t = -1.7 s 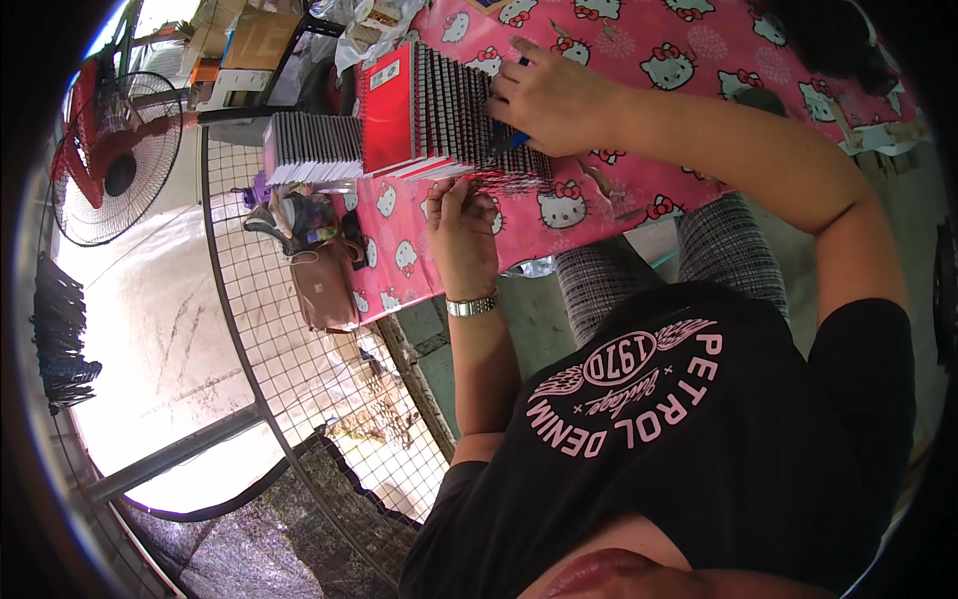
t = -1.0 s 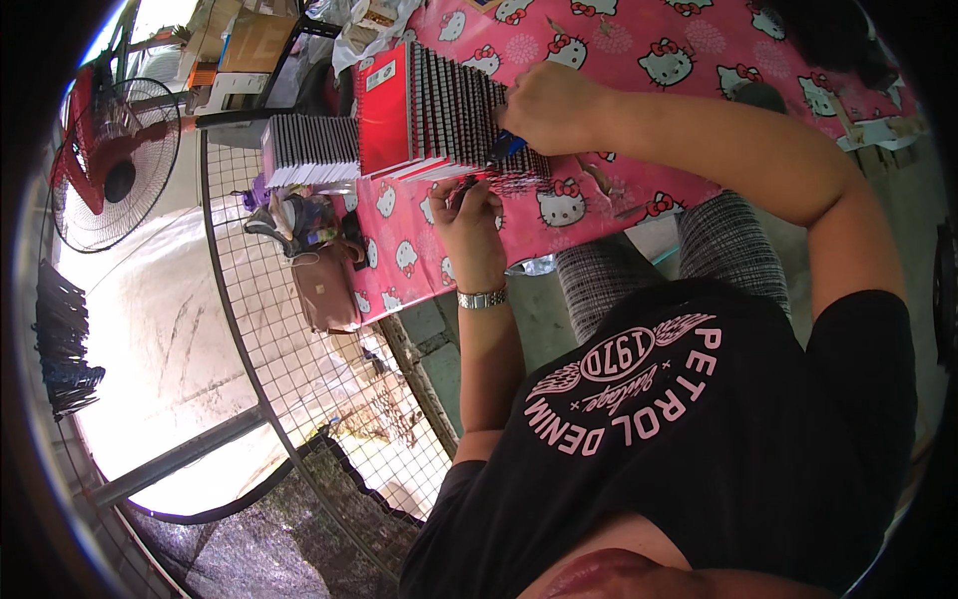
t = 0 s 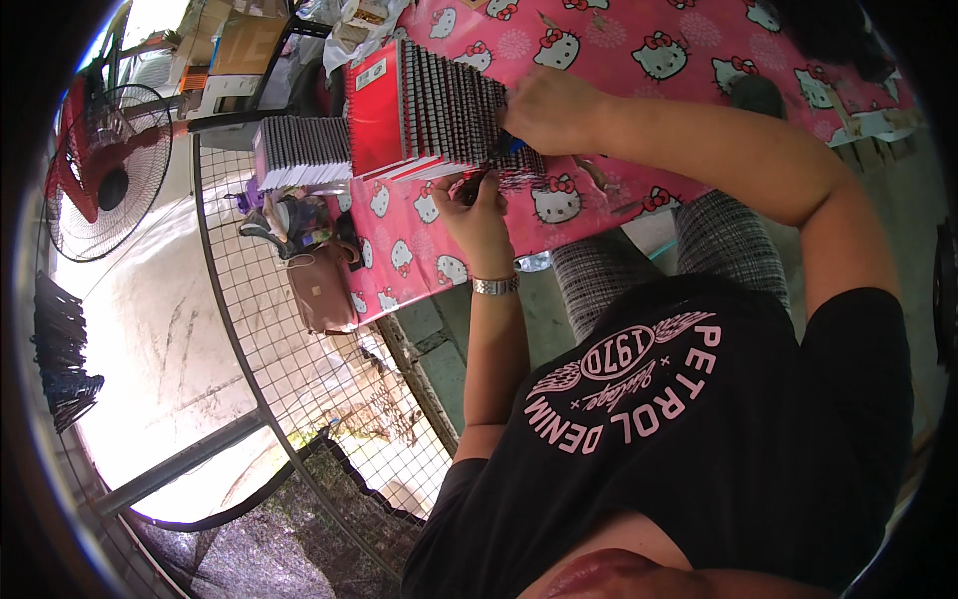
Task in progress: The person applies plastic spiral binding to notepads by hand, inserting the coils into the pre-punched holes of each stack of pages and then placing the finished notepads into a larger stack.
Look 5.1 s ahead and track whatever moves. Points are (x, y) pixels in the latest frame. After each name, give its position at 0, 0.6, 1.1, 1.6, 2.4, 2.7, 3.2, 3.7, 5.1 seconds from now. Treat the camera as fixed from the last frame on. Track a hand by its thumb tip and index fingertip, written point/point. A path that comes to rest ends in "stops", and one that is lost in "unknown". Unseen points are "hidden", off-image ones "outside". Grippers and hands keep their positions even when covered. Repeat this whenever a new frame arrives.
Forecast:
blue-handled cutting pliers: (512, 145) (520, 142) (521, 153) (523, 153) (530, 155) (542, 146) (544, 150) (542, 157) (552, 161)
bunch of black spiral coil offcuts: (467, 190) (476, 192) (483, 193) (486, 190) (492, 191) (487, 195) (498, 193) (509, 192) (518, 191)
left hand: (491, 174)/(464, 175) (483, 181)/(463, 177) (503, 184)/(476, 178) (508, 180)/(484, 175) (516, 183)/(493, 177) (508, 183)/(488, 179) (515, 187)/(490, 178) (535, 188)/(512, 181) (541, 183)/(517, 181)
right hand: (523, 127)/(528, 121) (524, 120)/(516, 113) (526, 134)/(518, 125) (537, 135)/(534, 127) (539, 134)/(530, 126) (547, 131)/(544, 123) (547, 132)/(540, 123) (555, 139)/(548, 131) (567, 148)/(567, 142)

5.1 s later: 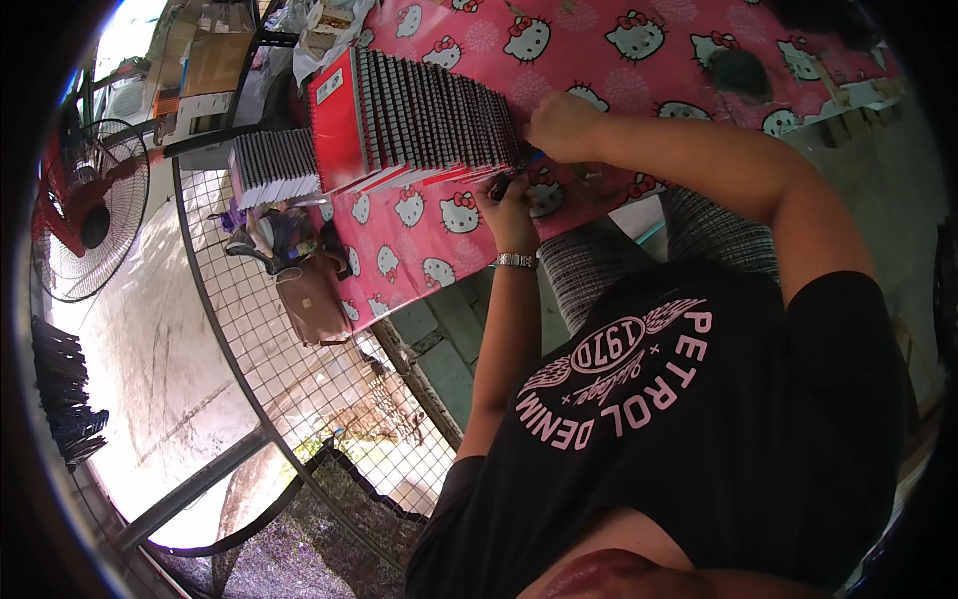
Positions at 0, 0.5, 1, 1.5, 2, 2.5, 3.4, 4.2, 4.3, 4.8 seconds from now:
blue-handled cutting pliers: (531, 154) (536, 153) (530, 164) (528, 168) (576, 144) (572, 142) (442, 153) (452, 157) (469, 163) (466, 138)
left hand: (521, 177)/(497, 177) (527, 173)/(495, 178) (525, 180)/(498, 179) (522, 181)/(499, 181) (510, 277)/(510, 276) (475, 280)/(471, 277) (393, 115)/(369, 97) (396, 132)/(370, 98) stops
right hand: (545, 140)/(545, 134) (553, 139)/(550, 131) (543, 150)/(549, 147) (553, 155)/(554, 145) (585, 145)/(567, 121) (579, 143)/(564, 119) (453, 176)/(418, 129) (459, 171)/(455, 152) (459, 172)/(460, 160) (462, 163)/(451, 136)

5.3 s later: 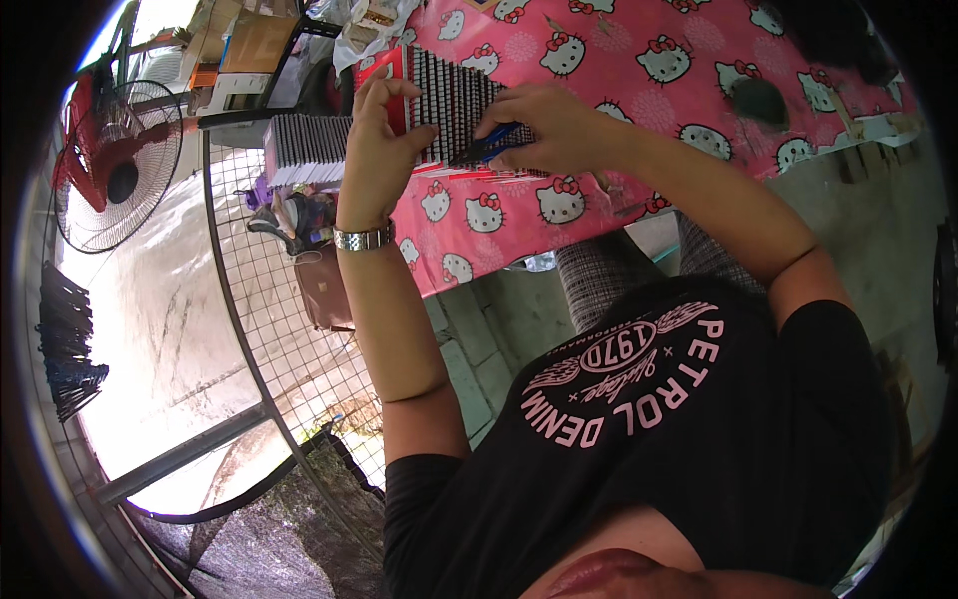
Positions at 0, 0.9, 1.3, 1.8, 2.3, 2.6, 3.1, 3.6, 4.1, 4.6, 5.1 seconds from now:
blue-handled cutting pliers: (495, 141) (514, 168) (515, 166) (512, 145) (516, 147) (517, 149) (523, 140) (517, 145) (528, 144) (522, 156) (524, 159)
right hand: (500, 160)/(491, 133) (502, 178)/(495, 160) (499, 175)/(499, 158) (504, 165)/(502, 145) (504, 152)/(502, 136) (514, 174)/(513, 156) (520, 162)/(513, 140) (518, 164)/(513, 145) (519, 163)/(520, 152) (529, 169)/(522, 150) (537, 173)/(511, 147)

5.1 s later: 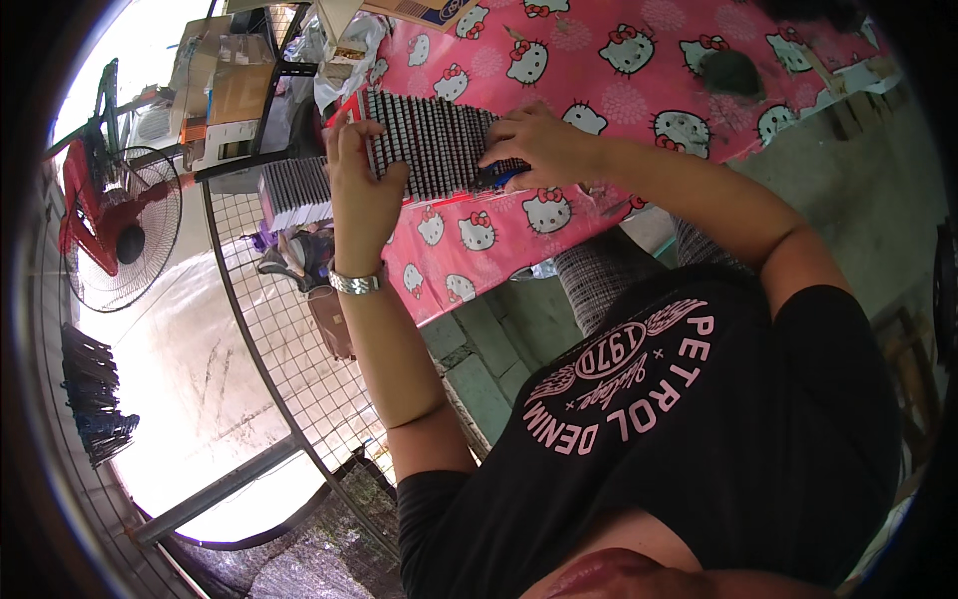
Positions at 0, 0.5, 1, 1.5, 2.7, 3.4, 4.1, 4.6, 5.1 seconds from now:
blue-handled cutting pliers: (501, 175) (520, 186) (511, 177) (514, 171) (529, 183) stops
left hand: (391, 164)/(379, 121) (442, 204)/(465, 168) (447, 193)/(466, 169) (453, 189)/(473, 168) (468, 189)/(484, 174) (468, 190)/(483, 177) (476, 193)/(491, 174) (485, 189)/(502, 173) (488, 192)/(505, 176)
right hand: (516, 187)/(487, 165) (507, 189)/(504, 182) (513, 192)/(496, 172) (518, 185)/(502, 169) (517, 185)/(525, 184) (522, 198)/(517, 189) (525, 189)/(520, 176) (529, 176)/(526, 163) (538, 188)/(527, 171)

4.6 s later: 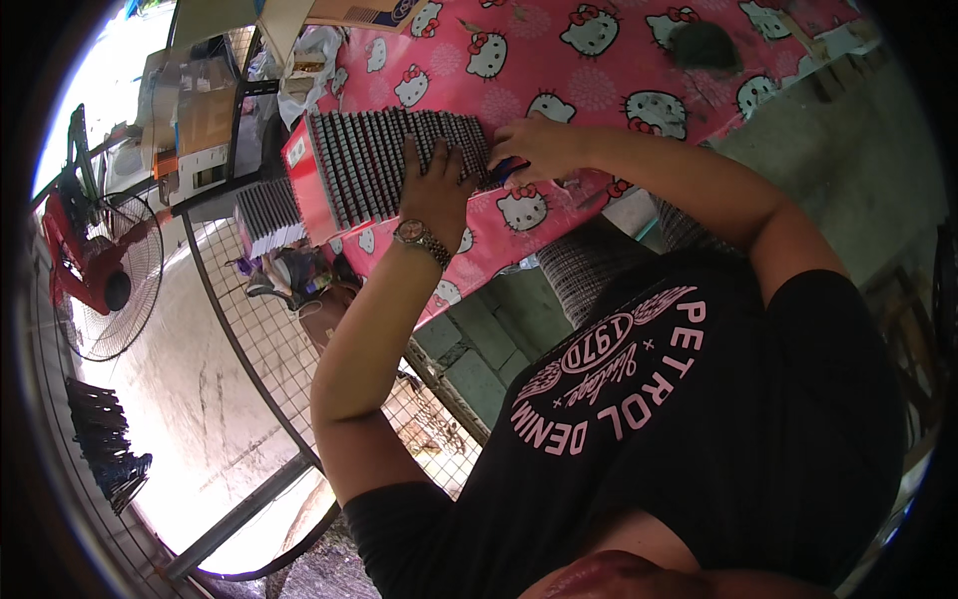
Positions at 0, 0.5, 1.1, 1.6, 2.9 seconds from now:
left hand: (455, 195)/(472, 175) (459, 197)/(475, 178) (456, 197)/(474, 177) (454, 200)/(473, 178) (499, 287)/(489, 264)
right hand: (499, 175)/(495, 162) (510, 186)/(497, 169) (512, 186)/(509, 177) stops

